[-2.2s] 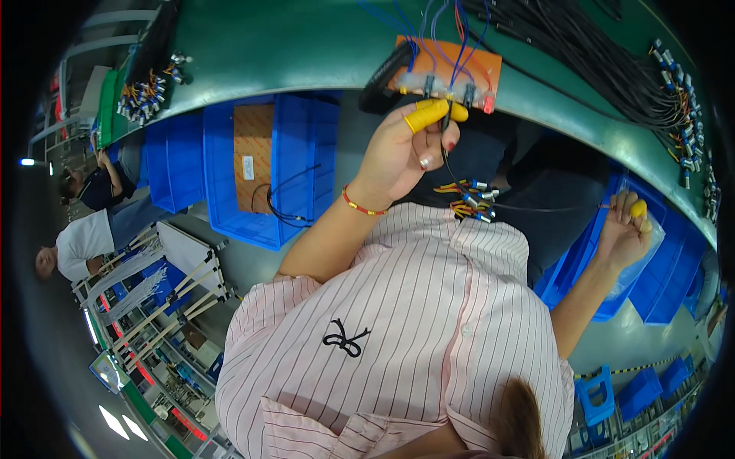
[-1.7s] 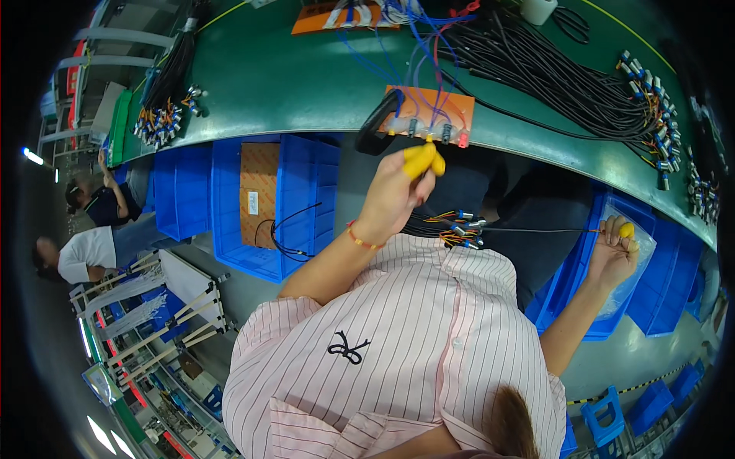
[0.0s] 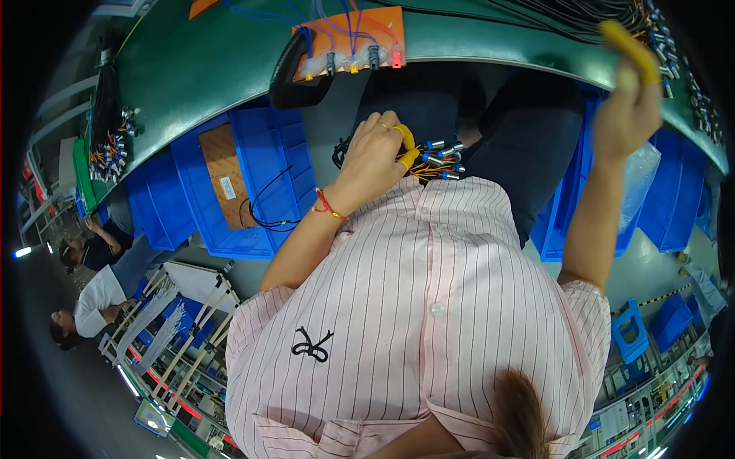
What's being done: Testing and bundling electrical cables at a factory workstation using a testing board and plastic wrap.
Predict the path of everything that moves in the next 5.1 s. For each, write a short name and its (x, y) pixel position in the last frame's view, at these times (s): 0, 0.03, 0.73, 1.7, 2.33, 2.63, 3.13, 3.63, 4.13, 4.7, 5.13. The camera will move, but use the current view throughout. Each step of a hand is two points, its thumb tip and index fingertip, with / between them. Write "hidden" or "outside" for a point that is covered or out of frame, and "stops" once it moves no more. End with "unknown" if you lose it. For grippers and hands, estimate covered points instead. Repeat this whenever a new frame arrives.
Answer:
black cable with metal switch: hidden hidden (475, 110) (472, 161) (467, 170) (465, 170) (475, 163) (484, 162) (524, 76) (535, 30) (524, 23)
left hand: (405, 152)/(406, 141) (407, 153)/(407, 143) (390, 127)/(397, 115) (355, 99)/(384, 91) (349, 94)/(368, 97) (347, 92)/(364, 96) (344, 73)/(380, 81) (370, 98)/(393, 113) (433, 7)/outside (399, 145)/(404, 125) (417, 157)/(420, 144)
right hand: (627, 61)/(621, 35) (590, 74)/(585, 46) (638, 129)/(627, 115) (629, 145)/(622, 129) (626, 136)/(615, 117) (625, 135)/(613, 115) (630, 141)/(625, 139) (640, 151)/(634, 151) (702, 183)/(701, 172) unknown

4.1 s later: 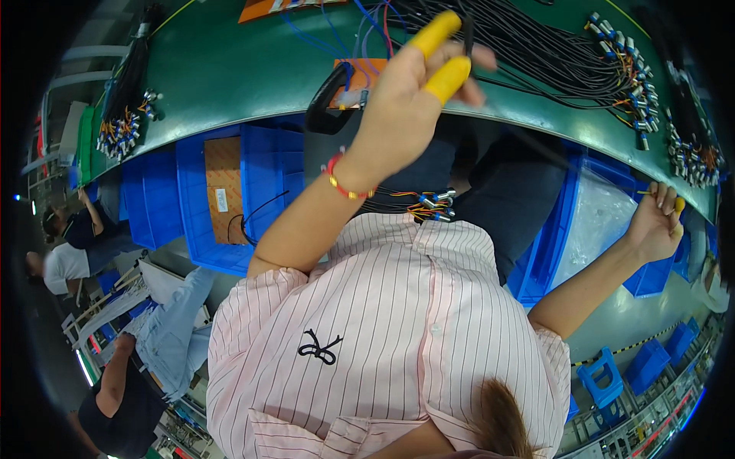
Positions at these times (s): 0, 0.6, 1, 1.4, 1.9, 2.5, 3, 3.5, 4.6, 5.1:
black cable with metal switch: (519, 133) (533, 94) (525, 87) hidden hidden hidden hidden hidden hidden hidden
black cable with metal switch: hidden hidden hidden (418, 175) (461, 177) (483, 151) (470, 211) (468, 209) (472, 207) (479, 240)
left hand: (462, 70)/(458, 30) (403, 182)/(410, 166) (415, 196)/(420, 185) (449, 175)/(452, 164) (445, 183)/(452, 173) (368, 135)/(389, 121) (381, 135)/(405, 129) (374, 132)/(398, 131) (381, 110)/(409, 128) (404, 173)/(418, 192)
right hand: (673, 222)/(672, 212) (671, 131)/(660, 100) (634, 76)/(632, 66) (479, 177)/(480, 143) (547, 160)/(532, 140) (630, 219)/(631, 211) (612, 199)/(608, 188) (609, 193)/(603, 180) (613, 198)/(609, 192) (616, 202)/(614, 202)

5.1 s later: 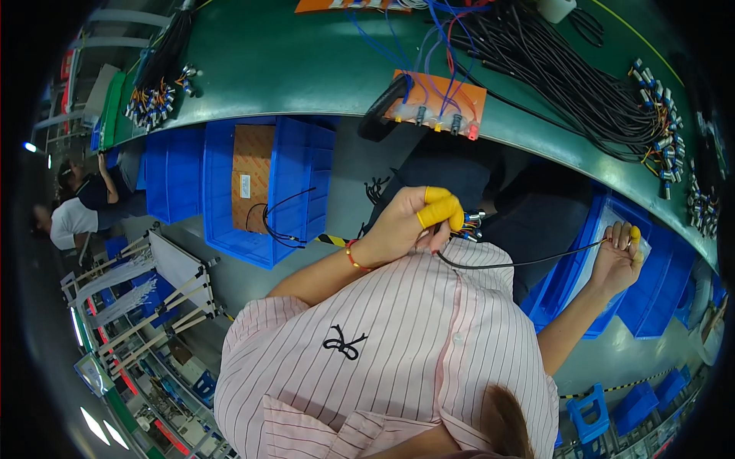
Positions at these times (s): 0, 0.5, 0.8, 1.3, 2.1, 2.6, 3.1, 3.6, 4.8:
black cable with metal switch: (505, 265) (563, 150) (570, 130) (563, 122) hidden hidden hidden hidden hidden
black cable with metal switch: hidden hidden hidden hidden (516, 171) (518, 191) (501, 229) (497, 221) (502, 226)
left hand: (448, 193)/(458, 212) (537, 88)/(537, 50) (482, 195)/(498, 171) (439, 210)/(442, 202) (433, 172)/(441, 158) (427, 152)/(447, 137) (432, 154)/(448, 154) (434, 148)/(447, 149) (432, 128)/(453, 145)
right hand: (633, 246)/(631, 245) (678, 266)/(685, 252) (704, 215)/(704, 192) (679, 122)/(673, 114) (665, 245)/(660, 232) (638, 258)/(639, 251) (623, 232)/(621, 228) (621, 226)/(617, 227) (628, 236)/(620, 243)

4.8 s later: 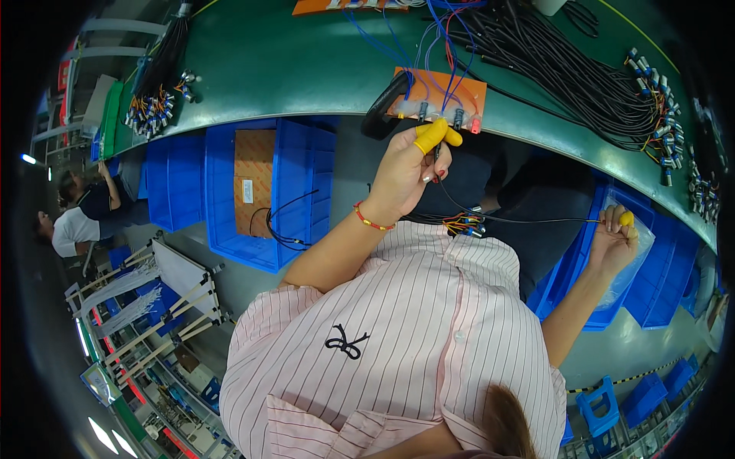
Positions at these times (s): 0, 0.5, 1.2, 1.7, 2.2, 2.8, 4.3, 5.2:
black cable with metal switch: (508, 220) (521, 238) (562, 131) (562, 128) (536, 107) stops
black cable with metal switch: hidden hidden hidden hidden (458, 214) (520, 189) (499, 229) (504, 227)
left hand: (435, 124)/(456, 141) (462, 172)/(476, 180) (500, 156)/(516, 145) (443, 218)/(447, 204) (463, 216)/(462, 209) (438, 182)/(447, 171) (434, 143)/(453, 152) (439, 127)/(456, 149)
right hand: (632, 225)/(624, 233) (648, 241)/(645, 241) (694, 192)/(693, 169) (686, 144)/(680, 124) (523, 194)/(522, 171) (662, 233)/(658, 215) (623, 214)/(618, 205) (628, 225)/(621, 231)

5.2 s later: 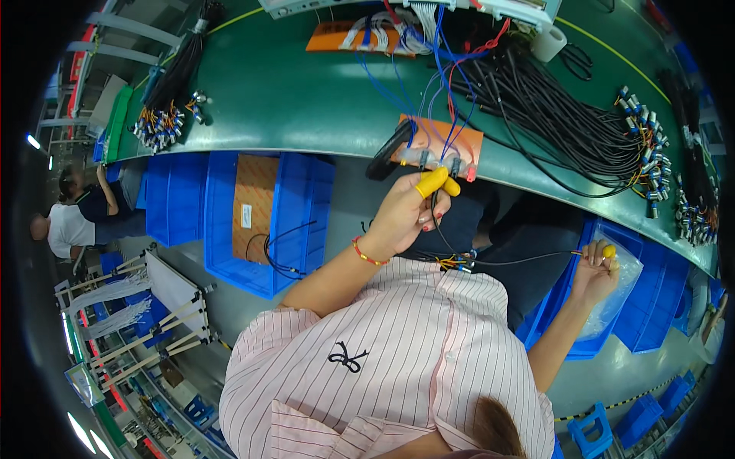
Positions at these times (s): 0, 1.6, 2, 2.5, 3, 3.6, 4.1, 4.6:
black cable with metal switch: (494, 264) (550, 176) (548, 172) (548, 170) (546, 174) (546, 173) (529, 175) (529, 175)
left hand: (437, 171)/(452, 192) (248, 422)/(246, 421) (283, 431)/(289, 427) (296, 429)/(308, 419) (303, 424)/(323, 410) (307, 420)/(333, 398) (433, 252)/(432, 244) (443, 251)/(450, 240)
right hand: (614, 257)/(607, 263) (681, 229)/(681, 206) (683, 228)/(681, 196) (682, 212)/(679, 181) (678, 181)/(672, 154) (675, 168)/(670, 144) (553, 220)/(550, 204) (503, 238)/(500, 232)

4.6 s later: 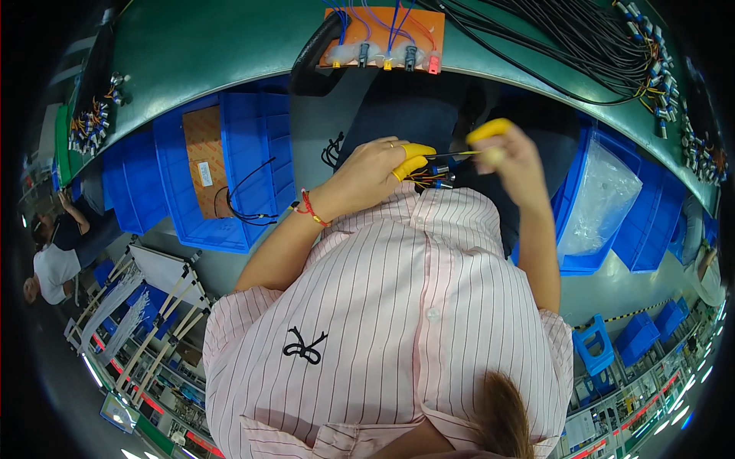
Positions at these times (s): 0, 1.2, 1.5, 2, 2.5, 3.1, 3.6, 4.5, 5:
black cable with metal switch: (430, 156) (462, 172) (465, 185) (461, 178) (478, 168) (533, 137) (527, 57) hidden hidden
black cable with metal switch: hidden hidden hidden hidden hidden hidden hidden (423, 159) (498, 137)
left hand: (414, 169)/(421, 154) (380, 94)/(412, 99) (375, 90)/(404, 96) (374, 74)/(408, 87) (384, 72)/(403, 93) (435, 41)/(465, 57) (435, 155)/(442, 131) (446, 161)/(448, 157) (396, 128)/(406, 115)
right hand: (487, 148)/(482, 140) (607, 157)/(599, 153) (607, 153)/(599, 148) (609, 151)/(602, 153) (622, 176)/(616, 177) (682, 190)/(680, 179) (698, 147)/(697, 118) (464, 165)/(463, 137) (661, 199)/(660, 187)

